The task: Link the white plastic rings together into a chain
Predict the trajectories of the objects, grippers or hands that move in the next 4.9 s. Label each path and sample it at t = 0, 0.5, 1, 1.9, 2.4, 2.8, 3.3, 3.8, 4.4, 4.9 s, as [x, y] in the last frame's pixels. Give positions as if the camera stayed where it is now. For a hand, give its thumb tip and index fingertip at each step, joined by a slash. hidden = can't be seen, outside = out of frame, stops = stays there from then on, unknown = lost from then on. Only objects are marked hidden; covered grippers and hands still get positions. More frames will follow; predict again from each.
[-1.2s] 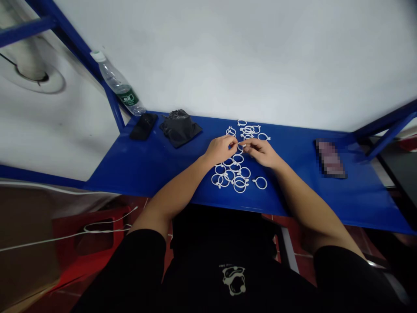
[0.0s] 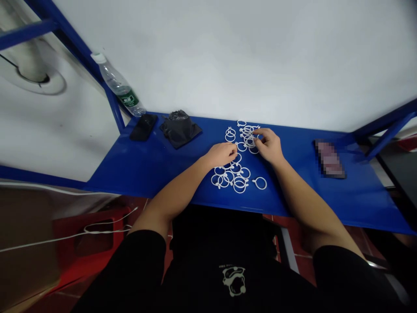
white plastic ring: [236, 157] [239, 147] [243, 147] [254, 145] hidden hidden hidden hidden hidden hidden
white plastic ring: hidden [235, 168] [235, 168] [235, 168] [238, 152] [238, 151] [240, 151] [241, 149] [244, 150] [248, 142]
left hand: [236, 154]/[234, 156] [237, 144]/[237, 145] [241, 147]/[234, 154] [237, 163]/[239, 160] [235, 148]/[235, 149] [235, 147]/[234, 148] [236, 147]/[235, 148] [237, 146]/[235, 147] [238, 149]/[236, 150] [229, 153]/[229, 149]
right hand: [255, 139]/[251, 134] [241, 147]/[240, 149] [246, 145]/[243, 148] [256, 137]/[253, 132] [241, 151]/[241, 153] [247, 148]/[243, 152] [242, 149]/[242, 154] [244, 147]/[241, 152] [247, 149]/[242, 152] [251, 143]/[244, 135]

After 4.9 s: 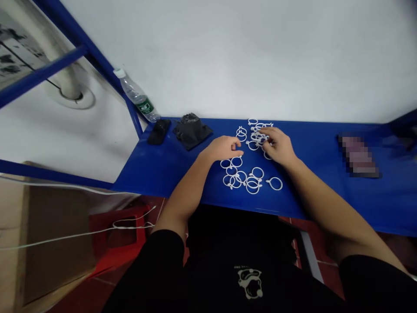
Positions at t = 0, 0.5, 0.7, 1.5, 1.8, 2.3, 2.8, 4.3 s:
white plastic ring: [237, 162] [250, 152] [250, 150] [254, 150] [259, 145] [260, 140] hidden hidden
white plastic ring: [257, 173] [257, 173] [257, 173] [257, 173] [257, 173] [252, 165] [247, 150] [243, 139]
left hand: [241, 153]/[240, 149] [245, 147]/[247, 148] [246, 147]/[247, 147] [253, 153]/[253, 151] [253, 148]/[254, 145] [252, 159]/[253, 162] [246, 144]/[249, 144] [245, 140]/[243, 141]
right hand: [263, 142]/[256, 134] [251, 148]/[248, 149] [251, 146]/[250, 149] [258, 150]/[254, 153] [261, 143]/[255, 135] [262, 141]/[257, 137] [250, 153]/[244, 151] [264, 162]/[263, 159]

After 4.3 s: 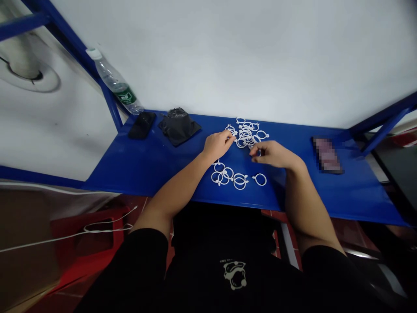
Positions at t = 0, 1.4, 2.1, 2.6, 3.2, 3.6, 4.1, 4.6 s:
white plastic ring: [261, 179] [241, 153] [244, 142] hidden hidden hidden hidden hidden
white plastic ring: hidden hidden [214, 159] [225, 151] [239, 149] [240, 151] [251, 145] hidden
white plastic ring: [228, 173] [228, 173] [228, 173] [228, 173] [228, 173] [228, 173] [228, 173] [231, 160]
left hand: [233, 138]/[232, 139] [239, 149]/[244, 148] [229, 144]/[234, 142] [224, 148]/[224, 149] [236, 146]/[236, 147] [239, 150]/[239, 151] [222, 167]/[224, 158] [228, 155]/[226, 158]
right hand: [251, 159]/[250, 156] [245, 152]/[244, 152] [248, 143]/[244, 142] [238, 149]/[238, 147] [242, 145]/[239, 148] [245, 149]/[240, 150] [252, 137]/[250, 130] [243, 145]/[240, 142]

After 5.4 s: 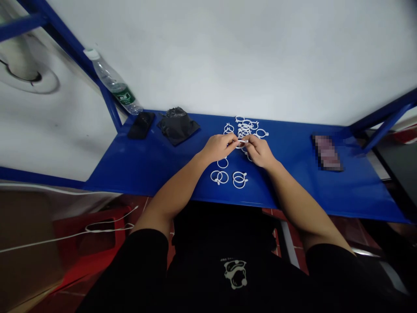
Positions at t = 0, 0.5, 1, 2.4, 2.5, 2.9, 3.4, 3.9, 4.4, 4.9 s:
white plastic ring: [240, 143] [242, 144] [248, 140] hidden hidden hidden hidden hidden hidden hidden
white plastic ring: [222, 163] [222, 163] [222, 162] [242, 144] [245, 140] [251, 140] hidden hidden hidden hidden
white plastic ring: [238, 177] [238, 177] [238, 177] [238, 177] [238, 177] [236, 168] [234, 159] [238, 149] [244, 147] [248, 142]
left hand: [237, 143]/[236, 144] [237, 144]/[235, 146] [222, 161]/[221, 156] [240, 148]/[239, 144] [245, 149]/[243, 142] [255, 194]/[254, 185] [241, 154]/[241, 153] [235, 144]/[235, 146] [241, 147]/[239, 150] [239, 155]/[237, 153]
right hand: [244, 142]/[240, 145] [245, 144]/[239, 145] [250, 138]/[246, 130] [247, 143]/[240, 143] [250, 139]/[243, 134] [251, 136]/[250, 128] [253, 134]/[251, 131] [242, 143]/[241, 147] [247, 148]/[244, 151] [250, 138]/[246, 137]

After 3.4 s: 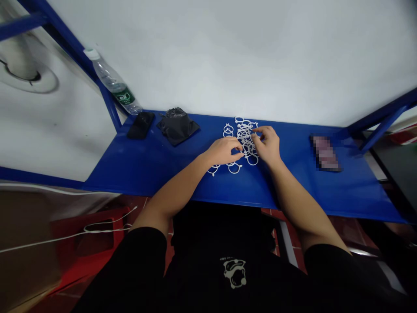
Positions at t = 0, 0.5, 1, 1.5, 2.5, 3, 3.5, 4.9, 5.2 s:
white plastic ring: [233, 159] [237, 150] [243, 148] [247, 142] hidden hidden hidden hidden hidden
white plastic ring: [234, 168] [234, 168] [234, 168] [234, 168] [240, 152] [245, 142] hidden hidden hidden
white plastic ring: [216, 163] [216, 163] [216, 163] [216, 163] [215, 163] [215, 163] [232, 147] [244, 146] [240, 144]
left hand: [240, 154]/[240, 153] [234, 144]/[235, 146] [240, 147]/[238, 151] [238, 156]/[236, 153] [237, 148]/[237, 150] [216, 162]/[216, 156] [227, 145]/[229, 146] [218, 165]/[218, 157] [216, 160]/[216, 159]
right hand: [252, 134]/[250, 131] [241, 143]/[240, 147] [246, 148]/[243, 151] [249, 138]/[245, 138] [245, 149]/[239, 153] [248, 141]/[240, 136] [232, 154]/[229, 147] [252, 144]/[240, 142] [248, 142]/[236, 137]

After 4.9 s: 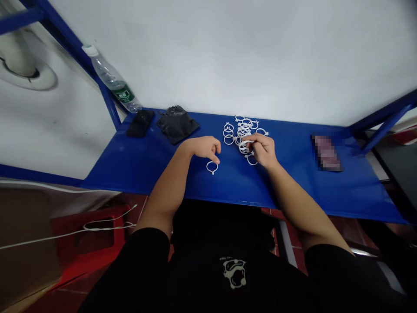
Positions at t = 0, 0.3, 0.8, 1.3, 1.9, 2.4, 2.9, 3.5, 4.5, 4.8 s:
white plastic ring: [212, 166] [215, 161] [228, 144] [228, 138] [227, 142] [229, 144] [232, 140] hidden hidden hidden
left hand: [218, 164]/[218, 155] [217, 159]/[216, 157] [225, 139]/[231, 142] [228, 136]/[230, 133] [226, 138]/[229, 140] [227, 142]/[231, 142] [228, 141]/[235, 141] [239, 158]/[233, 127] [241, 157]/[232, 129] [239, 143]/[232, 125]
right hand: [253, 143]/[240, 141] [249, 141]/[237, 136] [247, 141]/[235, 135] [247, 141]/[235, 131] [243, 140]/[235, 133] [247, 143]/[234, 140] [251, 141]/[237, 137] [236, 152]/[240, 132] [233, 153]/[240, 128] [236, 146]/[242, 128]

